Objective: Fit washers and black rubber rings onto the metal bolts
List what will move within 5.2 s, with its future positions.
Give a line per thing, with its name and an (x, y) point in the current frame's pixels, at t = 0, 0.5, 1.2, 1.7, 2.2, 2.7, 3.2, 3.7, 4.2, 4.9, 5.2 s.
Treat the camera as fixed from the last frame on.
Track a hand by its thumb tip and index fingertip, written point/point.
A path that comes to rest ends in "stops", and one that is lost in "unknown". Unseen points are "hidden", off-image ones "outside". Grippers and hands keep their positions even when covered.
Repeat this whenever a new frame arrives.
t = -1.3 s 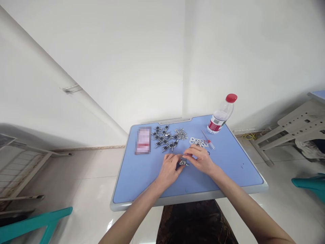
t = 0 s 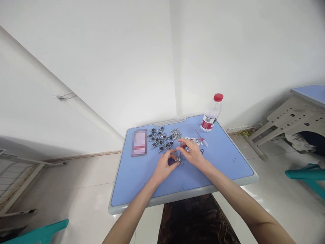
left hand: (178, 163)/(177, 152) (178, 161)/(176, 152) (178, 163)/(178, 155) (178, 163)/(180, 159) (178, 163)/(176, 161) stops
right hand: (178, 147)/(177, 142) (178, 144)/(177, 138) (179, 145)/(177, 139) (180, 145)/(179, 139) (180, 146)/(179, 140) (179, 148)/(177, 143) (177, 150)/(176, 146) (177, 154)/(171, 149) (180, 151)/(172, 145) (178, 154)/(172, 148) (180, 152)/(172, 149)

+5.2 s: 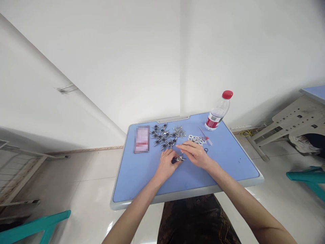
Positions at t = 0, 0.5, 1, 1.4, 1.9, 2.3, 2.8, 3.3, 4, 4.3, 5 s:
small thin screwdriver: (182, 153) (181, 152) hidden hidden hidden hidden hidden hidden (182, 151) (182, 152) (187, 149)
right hand: (184, 150)/(176, 147) (183, 150)/(175, 143) (182, 151)/(173, 145) (180, 149)/(173, 143) (180, 150)/(173, 147) (181, 150)/(174, 143) (182, 149)/(175, 143) (178, 150)/(175, 149) (182, 148)/(176, 147) (181, 148)/(176, 146) (193, 138)/(191, 134)

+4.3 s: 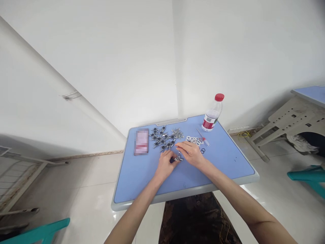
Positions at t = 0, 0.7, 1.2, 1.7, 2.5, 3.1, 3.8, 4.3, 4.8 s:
right hand: (179, 148)/(174, 146) (190, 139)/(187, 134) (180, 150)/(174, 146) (178, 154)/(171, 149) (177, 152)/(169, 147) (176, 152)/(170, 149) (176, 152)/(170, 149) (175, 153)/(168, 151) (177, 152)/(169, 147)

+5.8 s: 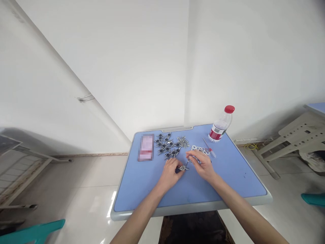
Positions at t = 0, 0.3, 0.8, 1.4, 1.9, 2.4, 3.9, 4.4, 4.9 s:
right hand: (191, 157)/(186, 154) (190, 159)/(184, 156) (185, 162)/(178, 160) (187, 158)/(183, 158) (187, 159)/(184, 160) (184, 163)/(180, 163) (180, 163)/(178, 165) (183, 164)/(175, 156) (182, 162)/(175, 161)

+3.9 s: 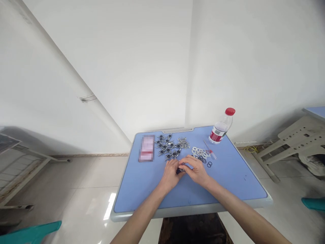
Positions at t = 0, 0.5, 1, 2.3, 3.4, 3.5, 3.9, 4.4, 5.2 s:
metal bolt assembly with silver washer: (181, 169) (181, 170) (182, 170) (182, 171) (180, 162) (175, 151) (171, 133) stops
left hand: (184, 170)/(183, 168) (183, 170)/(183, 168) (183, 171)/(182, 169) (183, 170)/(184, 169) (177, 161)/(175, 159) (172, 152)/(171, 150) (170, 137)/(170, 135) (174, 142)/(174, 141) (163, 134)/(163, 132)
right hand: (181, 164)/(179, 166) (184, 164)/(176, 156) (183, 163)/(177, 162) (183, 163)/(177, 161) (198, 152)/(197, 149) (200, 150)/(199, 147) (196, 152)/(194, 149) stops

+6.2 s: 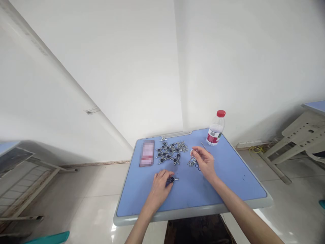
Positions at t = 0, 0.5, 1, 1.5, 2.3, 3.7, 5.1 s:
small thin screwdriver: (191, 156) (192, 157) (192, 157) (193, 156) (202, 149) hidden hidden
metal bolt assembly with black center: (172, 180) (173, 180) (176, 186) (181, 178) stops
left hand: (169, 183)/(175, 176) (169, 188)/(174, 176) (174, 189)/(181, 184) (183, 180)/(186, 174) (177, 167)/(181, 167) (174, 165)/(177, 165) (173, 164)/(176, 164)
right hand: (194, 152)/(192, 149) (195, 152)/(193, 149) (194, 152)/(193, 149) (195, 151)/(194, 148) (204, 146)/(200, 144) (200, 157)/(197, 160) (205, 158)/(204, 156)

